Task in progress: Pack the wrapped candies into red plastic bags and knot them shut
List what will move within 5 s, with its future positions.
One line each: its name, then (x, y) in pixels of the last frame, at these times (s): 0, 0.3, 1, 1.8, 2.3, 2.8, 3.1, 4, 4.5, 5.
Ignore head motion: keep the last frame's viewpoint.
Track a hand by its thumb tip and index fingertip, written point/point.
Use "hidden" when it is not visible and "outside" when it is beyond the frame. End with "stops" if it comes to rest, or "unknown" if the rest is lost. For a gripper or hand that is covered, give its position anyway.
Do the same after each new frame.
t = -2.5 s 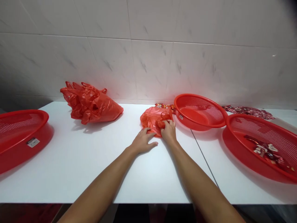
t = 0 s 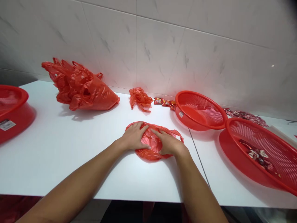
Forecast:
red plastic bag: (153, 142) (151, 139) (150, 135) (148, 136) (147, 137) (148, 137) (147, 143) (141, 137) (139, 141) (141, 132)
large red colander: (261, 155) (261, 155) (261, 155) (261, 155) (263, 138) (267, 114) (162, 103) (150, 98) (129, 108) (172, 91)
bunch of wrapped candies: (259, 157) (259, 157) (259, 157) (259, 157) (259, 157) (263, 119) (170, 104) (141, 121) (129, 129) (129, 129)
left hand: (148, 147)/(149, 127) (146, 144)/(149, 128) (143, 144)/(146, 130) (135, 146)/(139, 131) (129, 143)/(139, 131) (128, 137)/(140, 133) (129, 138)/(139, 131) (125, 133)/(134, 127) (126, 131)/(132, 127) (124, 129)/(130, 123)
right hand: (160, 153)/(152, 130) (153, 141)/(157, 123) (155, 143)/(159, 122) unknown

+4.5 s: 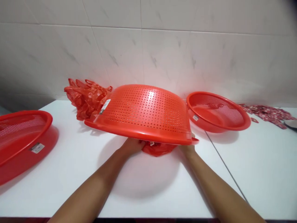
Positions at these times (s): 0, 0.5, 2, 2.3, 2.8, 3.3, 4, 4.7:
red plastic bag: (159, 149) (158, 139) (155, 138) (151, 140) (155, 134) (177, 132) (190, 149) (192, 138)
large red colander: (144, 116) (185, 94) (286, 155) stops
bunch of wrapped candies: (153, 144) (153, 144) (153, 144) (145, 140) (155, 144) (197, 160) hidden hidden
left hand: (144, 140)/(149, 135) (141, 137)/(146, 131) (133, 130)/(129, 123) (130, 130)/(129, 124) (128, 129)/(120, 120) (143, 86)/(136, 72) (185, 110)/(184, 102) (183, 128)/(189, 103)
right hand: (175, 132)/(176, 125) (191, 126)/(190, 125) (218, 156)/(216, 152) (174, 136)/(179, 140) (181, 121)/(183, 127) (223, 95)/(215, 104) (165, 118)/(167, 131) (186, 117)/(183, 125)

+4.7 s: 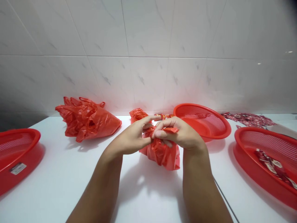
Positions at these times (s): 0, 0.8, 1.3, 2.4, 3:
red plastic bag: (162, 151) (160, 148) (149, 141) outside hidden
left hand: (157, 141)/(163, 119) (150, 127)/(155, 123) (133, 125)/(137, 125) outside (173, 134)/(174, 136)
right hand: (154, 131)/(155, 138) (151, 123)/(143, 129) (166, 123)/(168, 135) (72, 216)/(79, 207) (168, 128)/(168, 128)

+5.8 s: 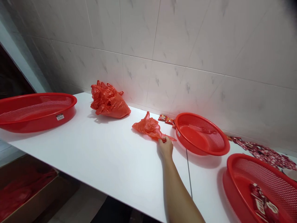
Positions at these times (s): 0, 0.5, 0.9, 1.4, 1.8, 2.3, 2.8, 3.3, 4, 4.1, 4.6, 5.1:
red plastic bag: (148, 128) (150, 129) (148, 130) (148, 132) (153, 135) (153, 125) (154, 134) (150, 134) (152, 143) (150, 145) (149, 147) (146, 148)
small crumpled red plastic bag: hidden hidden hidden hidden (145, 128) (125, 114) (128, 120) stops
right hand: (161, 140)/(161, 141) (162, 140)/(163, 141) (161, 141)/(162, 143) (159, 138)/(161, 142) (162, 141)/(163, 133) (160, 136)/(165, 131) (168, 136)/(168, 135) (167, 142)/(166, 138) (153, 140)/(154, 140) (158, 140)/(161, 139) unknown

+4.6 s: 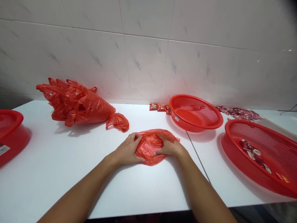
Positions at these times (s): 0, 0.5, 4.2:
left hand: (142, 160)/(146, 141) (141, 160)/(140, 140) (142, 155)/(145, 131)

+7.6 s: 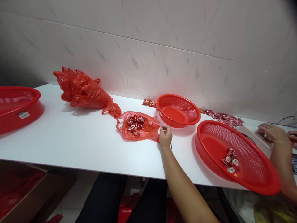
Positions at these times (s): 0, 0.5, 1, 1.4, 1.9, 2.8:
red plastic bag: (138, 126) (139, 128) (137, 129) (137, 128) (133, 123) (127, 145)
bunch of wrapped candies: (135, 125) (135, 125) (135, 125) (135, 125) (133, 123) (123, 144)
right hand: (162, 128)/(161, 128) (162, 127)/(162, 128) (155, 132)/(157, 137) (153, 131)/(156, 137) (153, 127)/(157, 133) (153, 172)/(164, 156)

